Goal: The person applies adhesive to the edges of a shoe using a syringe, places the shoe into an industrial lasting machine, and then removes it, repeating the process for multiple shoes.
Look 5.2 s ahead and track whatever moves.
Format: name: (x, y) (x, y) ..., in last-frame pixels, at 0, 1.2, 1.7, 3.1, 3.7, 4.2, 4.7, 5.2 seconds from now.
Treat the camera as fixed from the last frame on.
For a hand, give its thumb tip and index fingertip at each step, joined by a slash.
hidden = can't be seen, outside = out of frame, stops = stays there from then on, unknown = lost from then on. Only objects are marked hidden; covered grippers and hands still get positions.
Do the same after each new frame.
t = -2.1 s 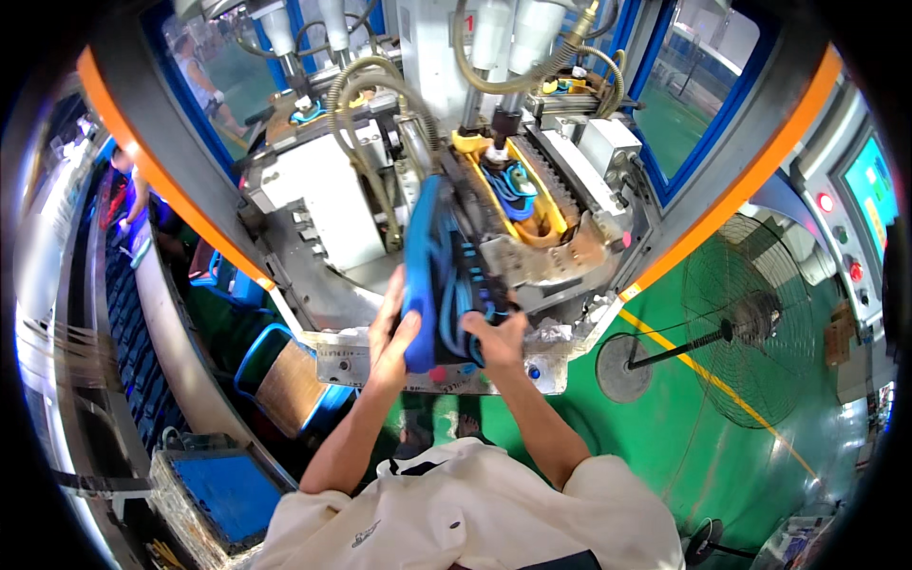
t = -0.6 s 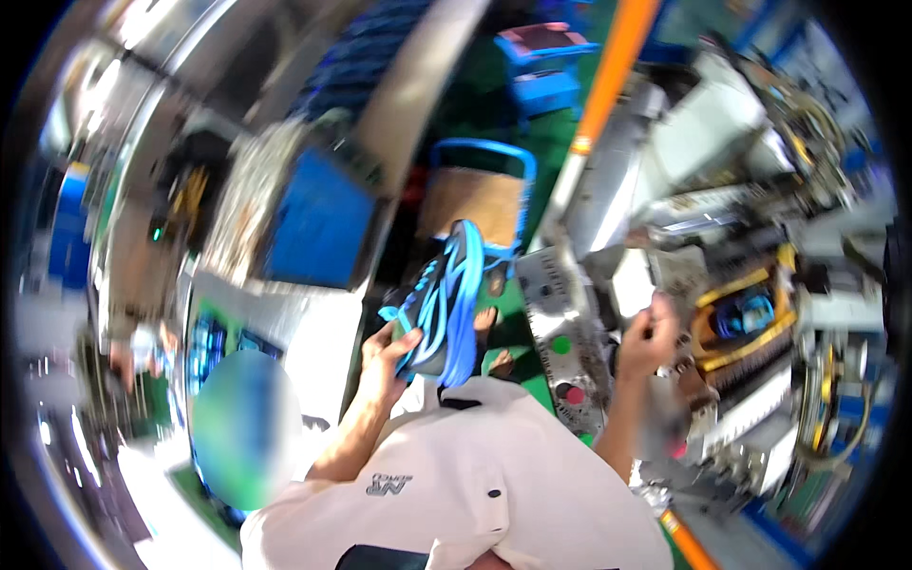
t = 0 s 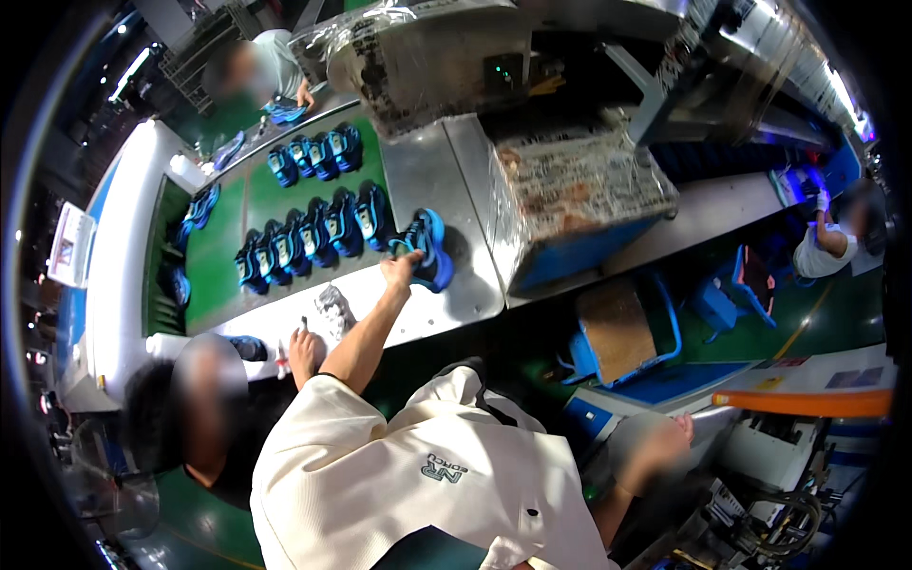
black and blue sneaker: (423, 249) (408, 197) stops
black and blue sneaker: hidden hidden hidden outside outside outside (630, 187) (706, 351)
left hand: (420, 255)/(414, 257) (414, 208)/(389, 196) (543, 227)/(541, 202) outside outside outside (576, 207)/(598, 166) (665, 333)/(677, 300)
right hand: (673, 420)/(682, 413) (647, 175)/(649, 187) (634, 166)/(639, 175) (649, 205)/(653, 198) (653, 209)/(654, 199) (652, 195)/(654, 193) (611, 208)/(610, 136) (665, 383)/(708, 370)

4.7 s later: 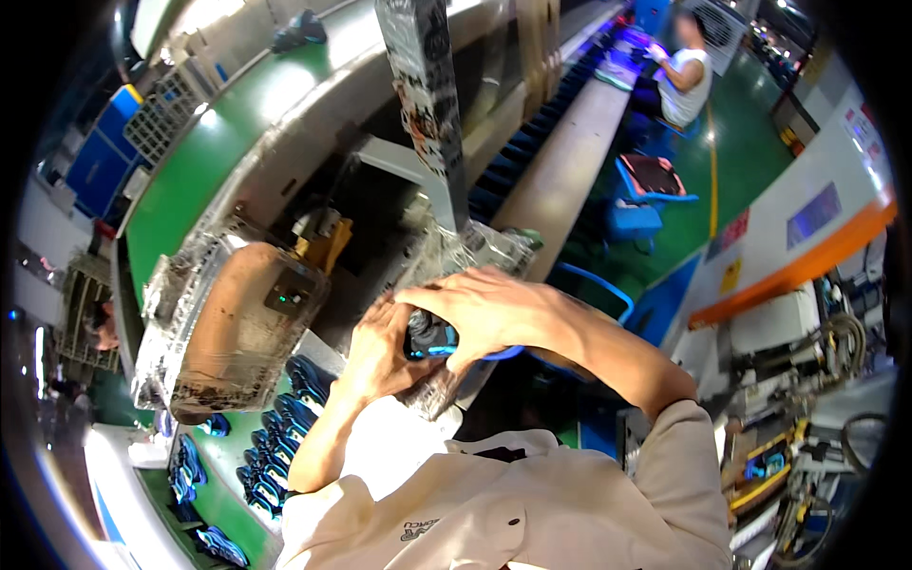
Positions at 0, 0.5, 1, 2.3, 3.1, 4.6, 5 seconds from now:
black and blue sneaker: (453, 335) (622, 424) (735, 557) (768, 464) hidden hidden hidden
black and blue sneaker: (767, 465) (767, 465) (767, 465) (596, 458) (280, 408) (310, 418) (310, 418)
black and blue sneaker: hidden hidden hidden hidden (115, 255) (626, 198) (652, 519)
left hand: (429, 360)/(417, 308) (574, 434)/(572, 377) (755, 468)/(753, 444) (562, 487)/(547, 461) (278, 419)/(275, 419) (322, 403)/(295, 396) (615, 499)/(641, 490)
right hand: (453, 358)/(403, 285) (604, 457)/(644, 400) (709, 567)/(723, 569) (709, 461)/(717, 455) (297, 193)/(262, 178) (790, 93)/(765, 42) (731, 476)/(739, 449)

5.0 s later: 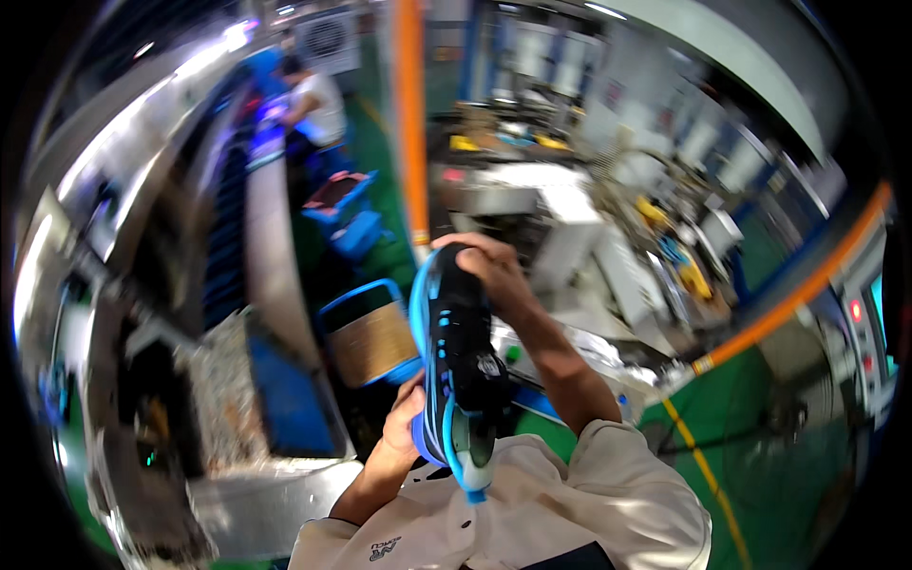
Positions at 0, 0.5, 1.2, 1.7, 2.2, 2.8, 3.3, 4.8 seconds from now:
black and blue sneaker: (456, 363) (641, 306) (669, 241) (602, 242) stops
black and blue sneaker: (673, 254) (673, 254) (608, 231) (465, 282) (396, 470) (286, 566) outside hidden
black and blue sneaker: (53, 405) (53, 405) (53, 405) (53, 405) (53, 405) (53, 405) (64, 418) (654, 291)
left hand: (408, 388)/(446, 359) (619, 295)/(606, 276) (586, 250)/(582, 249) (422, 370)/(393, 361) (408, 490)/(400, 488) (314, 557)/outside (306, 558)/outside (637, 309)/(622, 280)
right hand: (470, 258)/(452, 242) (647, 329)/(662, 315) (678, 234)/(692, 233) (594, 227)/(615, 214) (508, 337)/(501, 333) (120, 344)/(108, 343) unknown

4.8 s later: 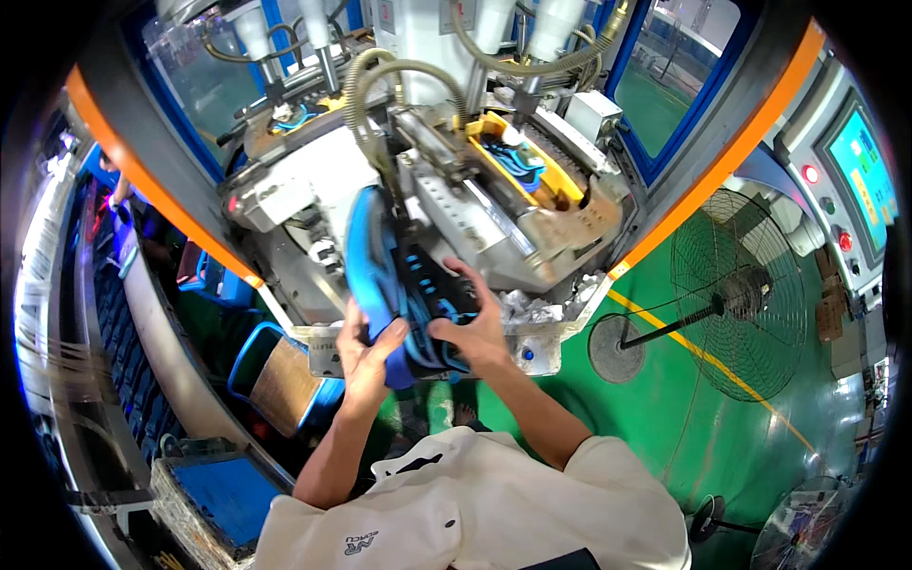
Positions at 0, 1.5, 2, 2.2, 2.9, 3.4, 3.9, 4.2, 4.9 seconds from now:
black and blue sneaker: hidden hidden hidden hidden hidden hidden hidden (605, 152) (495, 163)
black and blue sneaker: (406, 292) (402, 172) (351, 120) (351, 120) (351, 120) (351, 120) (351, 120) (351, 120) hidden
black and blue sneaker: (510, 160) (280, 423) outside outside outside outside stops
black and blue sneaker: hidden hidden hidden hidden hidden (188, 533) (333, 392) (521, 283) (651, 189)
left hand: (398, 324)/(377, 283) (311, 471)/(308, 467) outside outside outside outside/(219, 568) (349, 414)/(315, 386) (502, 300)/(471, 262) (499, 177)/(476, 171)
right hand: (431, 332)/(443, 267) (400, 197)/(400, 174) (327, 332)/(317, 324) (181, 408)/(169, 405) unknown

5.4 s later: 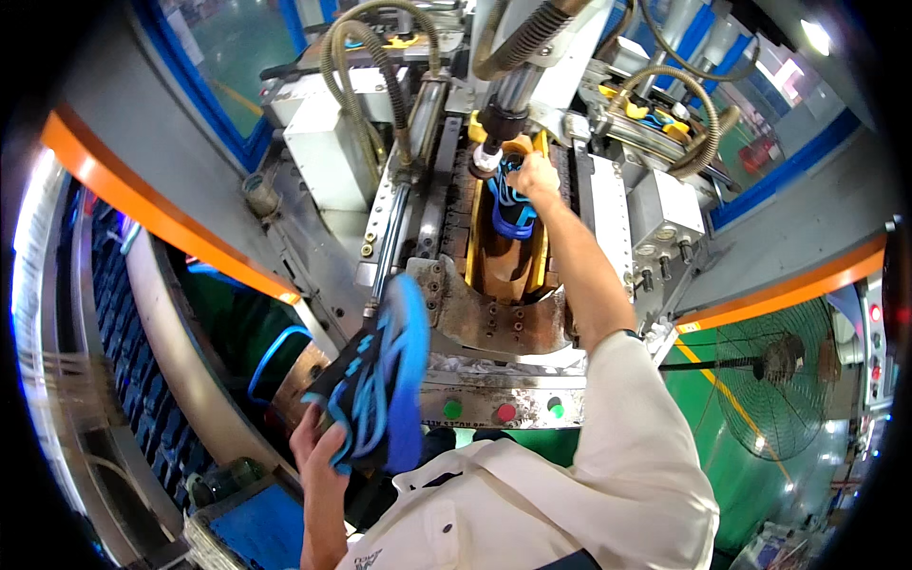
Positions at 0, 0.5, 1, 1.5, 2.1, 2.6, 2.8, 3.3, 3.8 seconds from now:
black and blue sneaker: (370, 378) (319, 504) outside outside outside hidden hidden hidden hidden
black and blue sneaker: (513, 197) (444, 254) (444, 254) (444, 254) (444, 254) (444, 254) (444, 254) (444, 254) hidden
black and blue sneaker: hidden hidden hidden hidden hidden (144, 562) (174, 522) (441, 415) (655, 302)
left hand: (336, 425)/(329, 394) (342, 531)/(335, 519) outside outside outside outside outside (435, 492)/(468, 441) (596, 246)/(561, 224)
right hand: (513, 179)/(538, 162) (434, 329)/(424, 316) (279, 383)/(267, 377) unknown

